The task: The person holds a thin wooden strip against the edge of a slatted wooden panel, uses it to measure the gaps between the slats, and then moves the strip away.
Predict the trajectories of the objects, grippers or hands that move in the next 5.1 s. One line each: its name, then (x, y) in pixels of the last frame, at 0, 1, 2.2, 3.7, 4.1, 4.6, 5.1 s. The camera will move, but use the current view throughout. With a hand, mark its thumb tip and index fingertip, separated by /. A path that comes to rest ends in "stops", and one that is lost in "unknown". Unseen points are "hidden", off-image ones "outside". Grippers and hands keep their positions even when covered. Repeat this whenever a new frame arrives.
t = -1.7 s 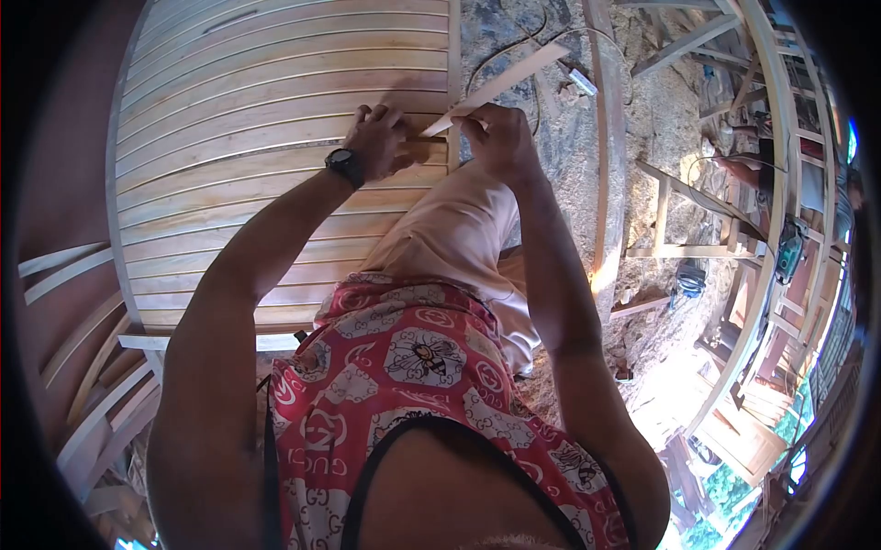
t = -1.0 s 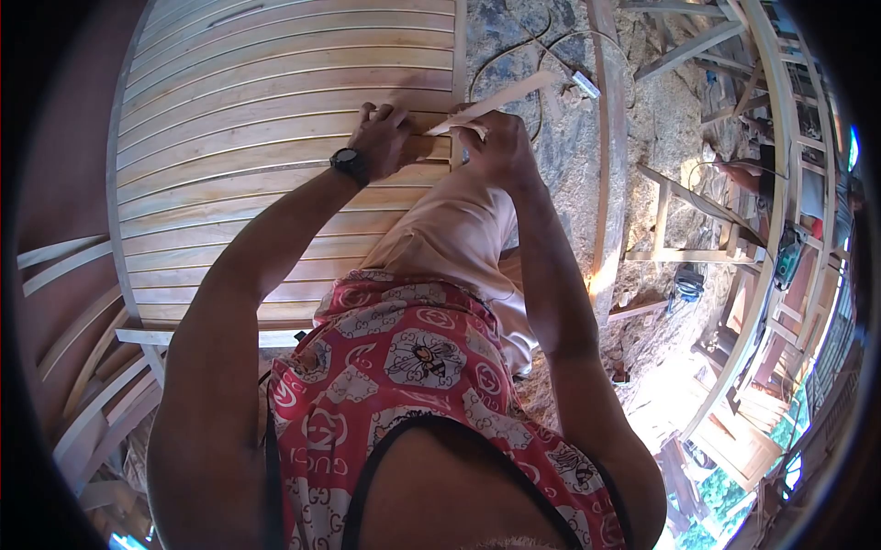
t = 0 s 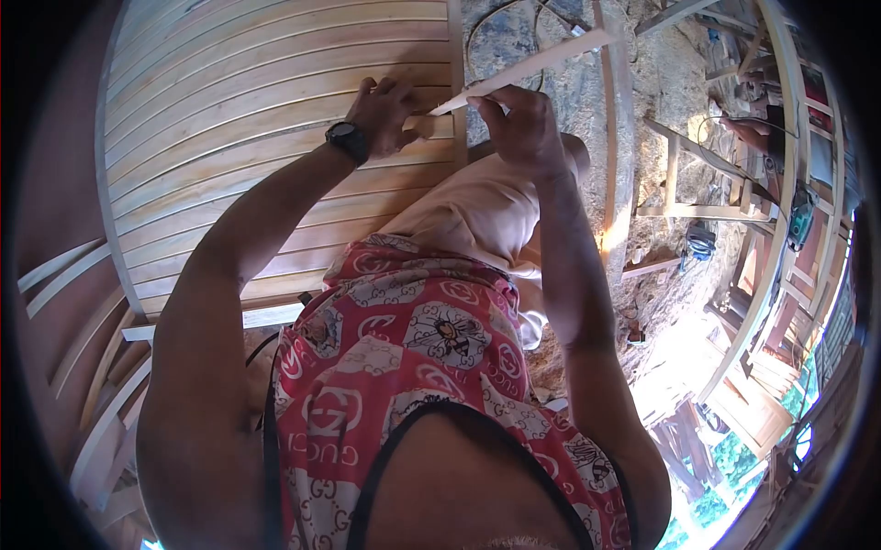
thin tapered wooden strip: (516, 73) (508, 84) (508, 124) (528, 140) (527, 169) (514, 187) (516, 174)
left hand: (418, 137)/(421, 109) (421, 133)/(425, 110) (420, 158)/(413, 129) (393, 176)/(419, 149) (407, 179)/(419, 150) (413, 186)/(417, 151) (417, 183)/(421, 151)
right hand: (472, 98)/(472, 92) (460, 109)/(465, 97) (467, 136)/(463, 126) (476, 152)/(474, 139) (474, 169)/(473, 159) (469, 179)/(464, 167) (471, 173)/(469, 153)

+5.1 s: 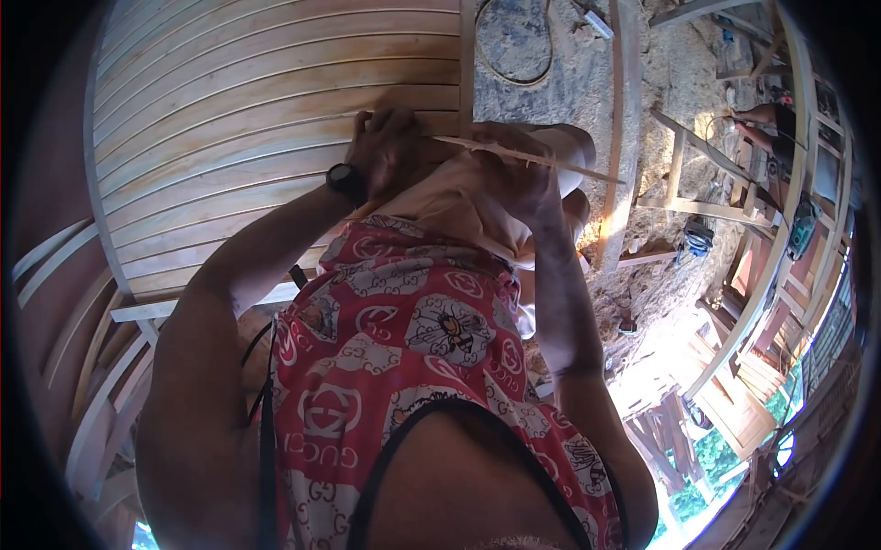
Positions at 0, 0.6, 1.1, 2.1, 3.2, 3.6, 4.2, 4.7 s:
thin tapered wooden strip: (526, 157) (474, 181) (668, 142) (558, 148) (528, 171) (531, 168) (522, 181) (684, 312)
left hand: (418, 159)/(423, 126) (422, 158)/(419, 150) (413, 150)/(410, 145) (420, 174)/(407, 152) (418, 182)/(408, 151) stops
right hand: (477, 152)/(477, 131) (477, 153)/(466, 146) (611, 153)/(612, 144) (488, 172)/(487, 168) (460, 183)/(462, 167) (461, 180)/(461, 164) (464, 180)/(460, 175) (614, 289)/(620, 281)

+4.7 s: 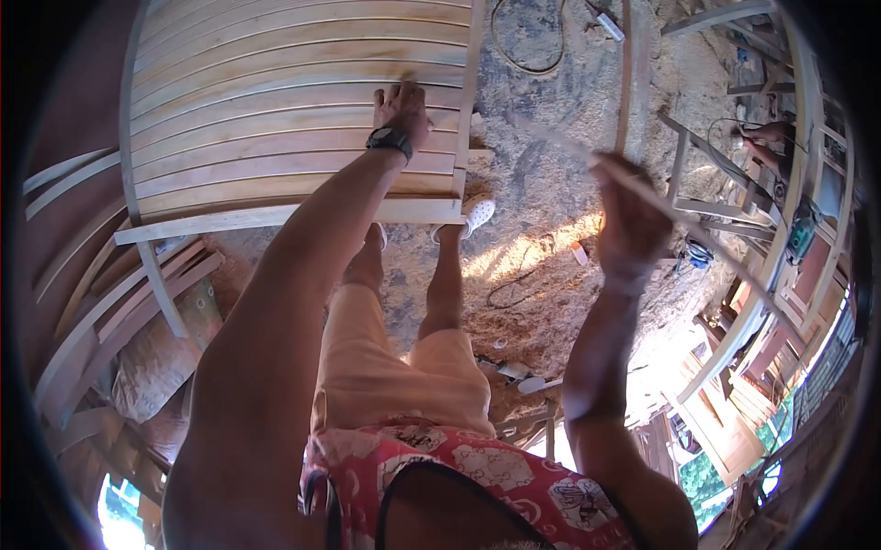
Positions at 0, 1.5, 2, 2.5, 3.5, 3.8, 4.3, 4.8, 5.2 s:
thin tapered wooden strip: (661, 203) (758, 387) (755, 394) (765, 389) (773, 392) (774, 395) (779, 404) stops
left hand: (428, 120)/(421, 93) (718, 456)/(743, 395) (742, 444)/(752, 432) (739, 439)/(749, 434) (745, 451)/(755, 441) (737, 445)/(750, 443) (731, 445)/(762, 431) (738, 443)/(761, 432) (738, 439)/(761, 427)
right hand: (589, 179)/(593, 171) (753, 366)/(752, 367) (746, 366)/(745, 369) (755, 374)/(757, 371) (767, 385)/(776, 354) (771, 393)/(784, 361) (771, 410)/(782, 409) (770, 413)/(778, 413) (768, 413)/(776, 416)

